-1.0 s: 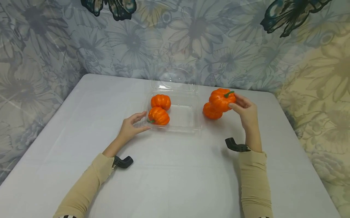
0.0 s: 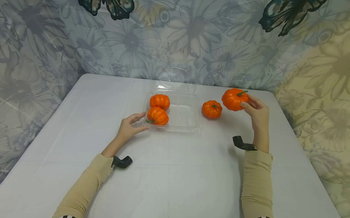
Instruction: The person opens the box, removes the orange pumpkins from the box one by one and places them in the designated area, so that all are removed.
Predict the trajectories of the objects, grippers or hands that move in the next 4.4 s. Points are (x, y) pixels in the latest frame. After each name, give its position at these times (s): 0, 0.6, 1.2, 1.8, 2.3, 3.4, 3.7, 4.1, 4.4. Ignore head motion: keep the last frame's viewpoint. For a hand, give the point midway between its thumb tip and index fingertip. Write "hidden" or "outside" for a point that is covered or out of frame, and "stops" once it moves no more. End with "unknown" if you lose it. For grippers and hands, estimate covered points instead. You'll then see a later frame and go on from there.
small orange pumpkin: (235, 99) (239, 103) (238, 107) (235, 110) stops
right hand: (249, 98) (253, 101) (250, 105) (247, 108) (247, 110) (249, 111) (249, 112) (249, 111) (252, 109)

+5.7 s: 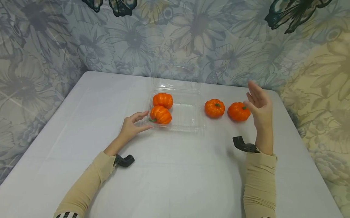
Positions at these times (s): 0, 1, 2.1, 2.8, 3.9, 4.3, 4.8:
right hand: (253, 92) (220, 99) (176, 109) (163, 117) (167, 115) stops

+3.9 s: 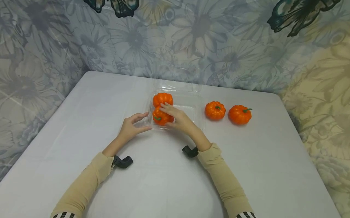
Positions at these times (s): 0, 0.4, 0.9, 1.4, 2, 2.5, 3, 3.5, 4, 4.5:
right hand: (167, 117) (167, 118) (168, 118) (170, 116) (171, 114) (173, 112) (172, 112) (173, 112) (174, 111) (179, 112)

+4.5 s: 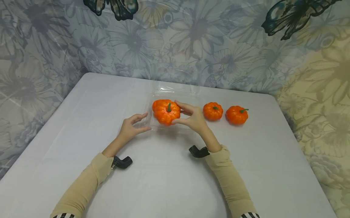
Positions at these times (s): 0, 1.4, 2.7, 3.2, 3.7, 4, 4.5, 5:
small orange pumpkin: (167, 113) (188, 116) (205, 120) (213, 122) (218, 124) (218, 126) (216, 127) (216, 128)
right hand: (178, 112) (198, 115) (217, 119) (225, 121) (229, 123) (228, 125) (227, 126) (226, 127)

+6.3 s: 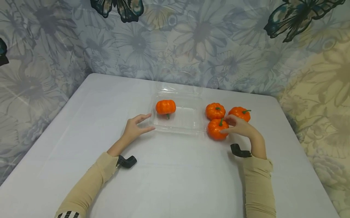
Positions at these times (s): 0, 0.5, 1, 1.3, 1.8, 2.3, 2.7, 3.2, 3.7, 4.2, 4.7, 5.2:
right hand: (228, 125) (229, 112) (211, 105) (195, 108) (178, 110) (169, 113) (169, 114) (173, 109) (174, 107) (176, 103) stops

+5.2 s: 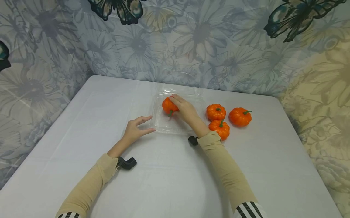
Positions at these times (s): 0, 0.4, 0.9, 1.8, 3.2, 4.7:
small orange pumpkin: (171, 105) (171, 106) (169, 110) (175, 109) (188, 115) (217, 117)
right hand: (176, 105) (177, 105) (174, 109) (182, 110) (198, 115) (230, 118)

